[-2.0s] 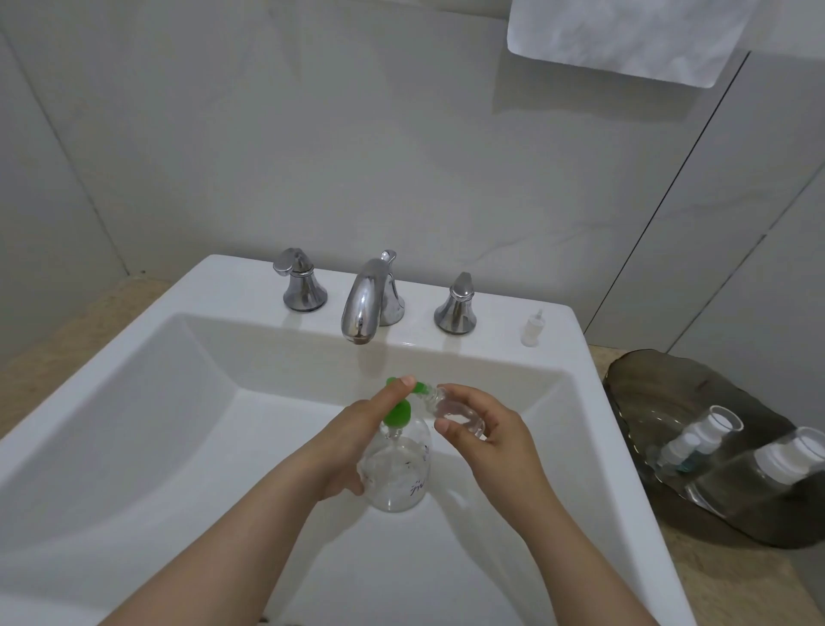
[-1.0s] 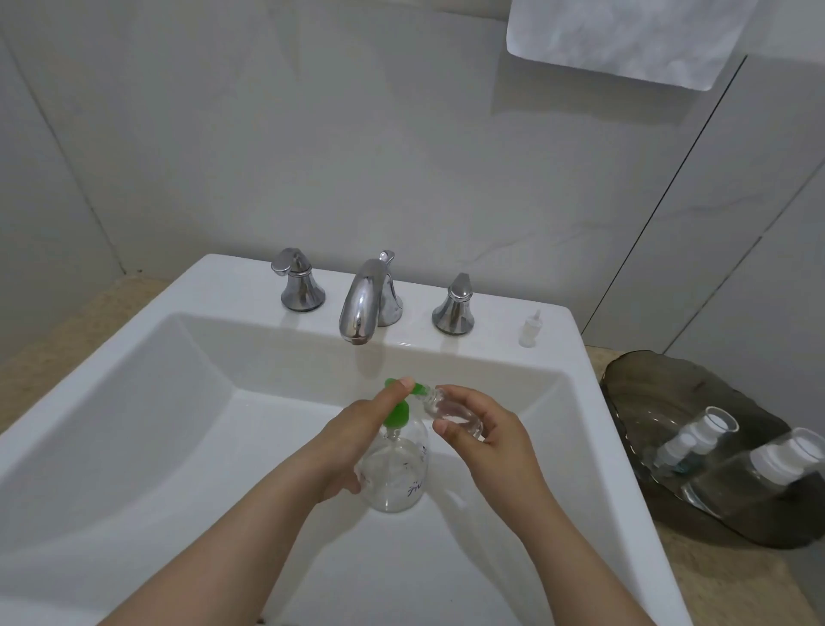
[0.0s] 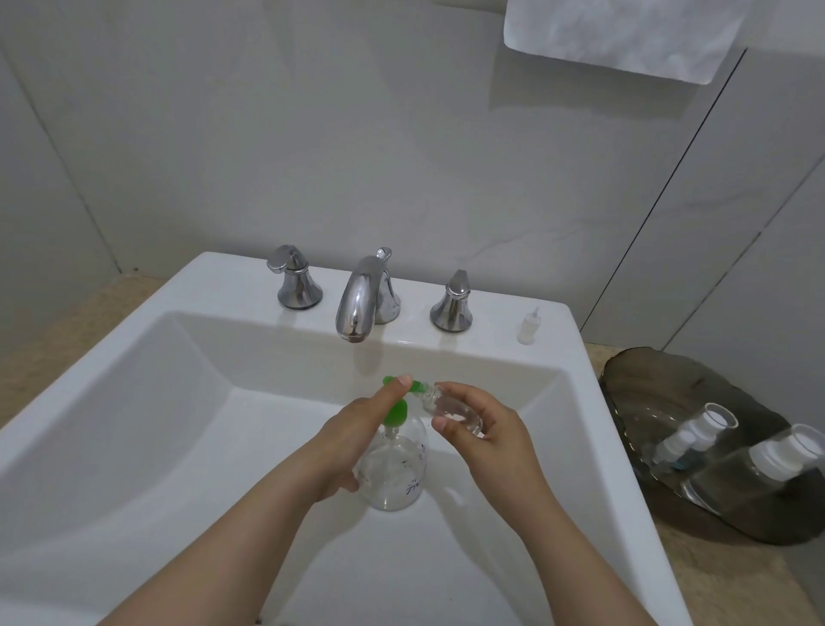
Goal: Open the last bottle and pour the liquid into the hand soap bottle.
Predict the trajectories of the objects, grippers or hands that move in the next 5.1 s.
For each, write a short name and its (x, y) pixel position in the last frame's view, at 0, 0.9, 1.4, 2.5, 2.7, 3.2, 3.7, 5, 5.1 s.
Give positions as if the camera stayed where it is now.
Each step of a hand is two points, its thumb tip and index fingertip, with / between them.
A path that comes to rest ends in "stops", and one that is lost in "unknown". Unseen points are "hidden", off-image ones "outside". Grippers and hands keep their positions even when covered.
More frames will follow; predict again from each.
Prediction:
left hand: (415, 369)/(408, 395) (417, 381)/(410, 404) (419, 366)/(408, 395) (419, 372)/(408, 397) (421, 383)/(412, 401) (417, 372)/(410, 399) (423, 381)/(413, 404) stops

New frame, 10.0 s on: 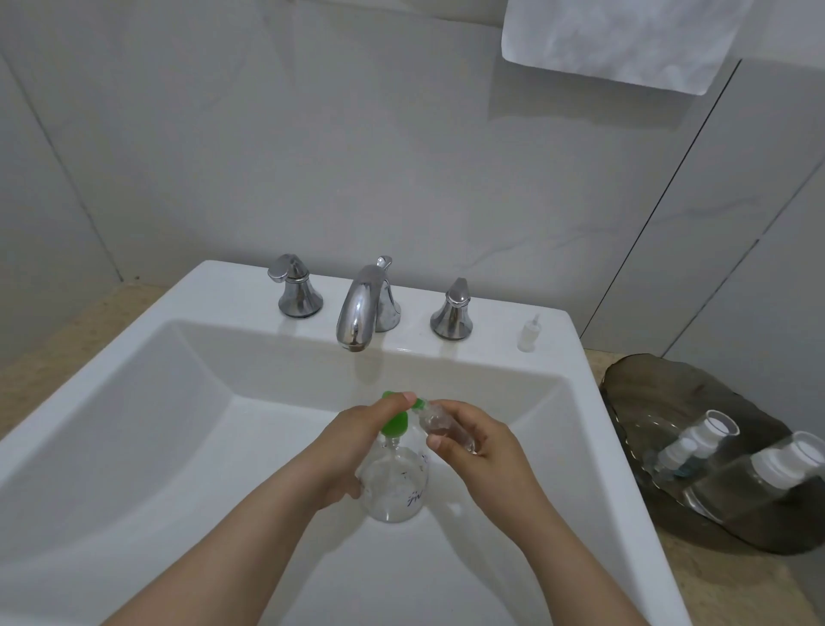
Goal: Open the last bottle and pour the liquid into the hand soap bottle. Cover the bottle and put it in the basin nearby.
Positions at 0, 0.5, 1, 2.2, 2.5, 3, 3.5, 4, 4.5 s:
clear soap bottle with green pump: (393, 471) (392, 470) (392, 471) (394, 471) (395, 468) (394, 470) (394, 467) (390, 452) (390, 448)
small clear bottle: (446, 427) (444, 425) (444, 429) (442, 432) (440, 427) (441, 430) (448, 426) (498, 427) (604, 475)
left hand: (422, 393)/(417, 411) (421, 382)/(415, 405) (422, 393)/(419, 410) (416, 395)/(417, 418) (420, 388)/(416, 411) (416, 394)/(418, 412) (417, 389)/(413, 409) (399, 369)/(398, 394) (427, 429)/(401, 388)
right hand: (431, 437)/(423, 410) (430, 433)/(422, 408) (429, 438)/(421, 414) (430, 441)/(422, 420) (429, 435)/(421, 414) (429, 439)/(422, 414) (438, 435)/(431, 416) (484, 431)/(484, 406) (584, 480)/(585, 447)

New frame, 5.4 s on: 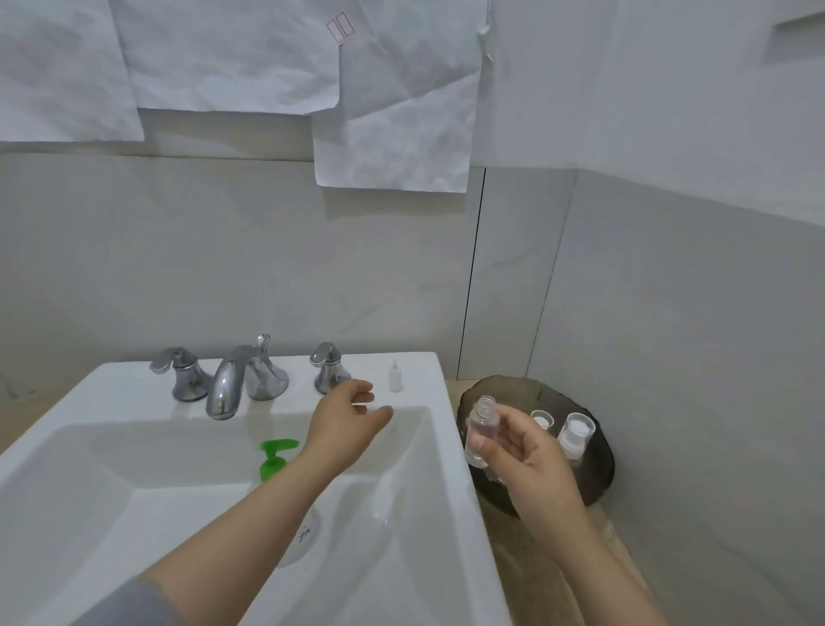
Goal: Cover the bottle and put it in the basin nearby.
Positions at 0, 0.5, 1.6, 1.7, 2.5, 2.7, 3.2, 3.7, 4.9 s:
small clear bottle: (481, 432) (477, 417) (401, 511) (394, 517) (385, 529) (381, 531) (380, 537) (379, 538) (422, 479)
small white spray cap: (396, 378) (392, 374) (341, 458) (341, 470) (326, 470) (324, 466) (324, 462) (325, 464) (394, 430)
left hand: (386, 407)/(370, 386) (397, 381)/(386, 372) (362, 465)/(350, 456) (363, 476)/(353, 469) (337, 486)/(343, 467) (332, 482)/(338, 463) (330, 477)/(337, 455) (333, 481)/(340, 459) (405, 445)/(405, 435)
right hand: (473, 442)/(472, 410) (468, 426)/(469, 396) (386, 527)/(378, 476) (382, 530)/(367, 477) (351, 563)/(370, 490) (376, 517)/(350, 520) (387, 480)/(348, 535) (359, 526)/(344, 504) (477, 486)/(485, 445)

